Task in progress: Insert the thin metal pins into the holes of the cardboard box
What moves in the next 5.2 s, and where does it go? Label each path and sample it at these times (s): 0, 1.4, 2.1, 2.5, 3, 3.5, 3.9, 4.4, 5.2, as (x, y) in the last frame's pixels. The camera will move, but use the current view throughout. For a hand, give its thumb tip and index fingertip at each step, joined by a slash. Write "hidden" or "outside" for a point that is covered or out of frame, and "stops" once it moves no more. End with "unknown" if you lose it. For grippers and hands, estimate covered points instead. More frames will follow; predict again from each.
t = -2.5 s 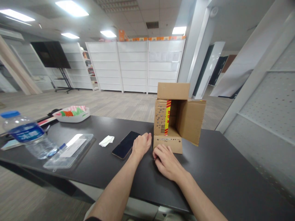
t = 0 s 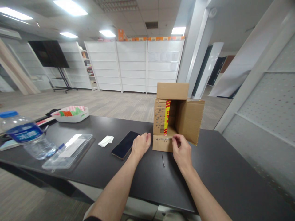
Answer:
thin metal pin: (163, 160) (163, 160) (163, 160) (166, 154) (170, 146) (174, 139) (178, 137) (175, 138) (172, 140)
right hand: (174, 139)/(173, 138) (171, 139)/(169, 139) (168, 153)/(162, 152) (163, 160)/(158, 163) (162, 155)/(159, 157) (174, 139)/(174, 139) (178, 137)/(179, 136) (176, 138)/(175, 138) (174, 141)/(172, 141)

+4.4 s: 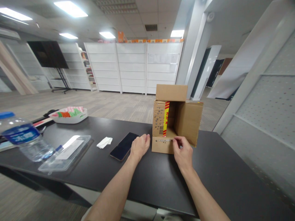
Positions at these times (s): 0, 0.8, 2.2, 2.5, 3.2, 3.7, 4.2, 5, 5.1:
right hand: (175, 140)/(174, 139) (173, 142)/(171, 142) (161, 144)/(159, 141) (158, 142)/(157, 140) (159, 142)/(159, 142) (160, 142)/(159, 142) (160, 142)/(160, 143) (153, 162)/(149, 162) (153, 163)/(149, 163)

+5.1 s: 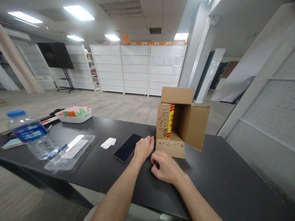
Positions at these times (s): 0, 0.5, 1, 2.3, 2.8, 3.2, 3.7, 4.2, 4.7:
thin metal pin: hidden hidden hidden (164, 145) (161, 150) hidden hidden hidden (159, 161)
right hand: (158, 166)/(154, 166) (157, 168)/(154, 168) (166, 148)/(164, 146) (165, 148)/(164, 148) (164, 153)/(162, 154) (162, 163)/(159, 162) (161, 167)/(159, 167) (161, 169)/(159, 169) (167, 149)/(165, 150)

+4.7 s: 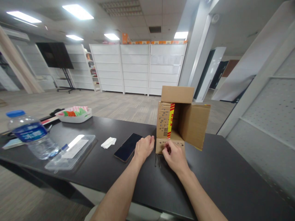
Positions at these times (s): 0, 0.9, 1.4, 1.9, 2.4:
thin metal pin: hidden hidden (167, 143) (168, 144) (161, 161)
right hand: (167, 149)/(165, 149) (168, 146)/(167, 143) (168, 144)/(168, 144) (168, 145)/(168, 146) (166, 165)/(164, 168)

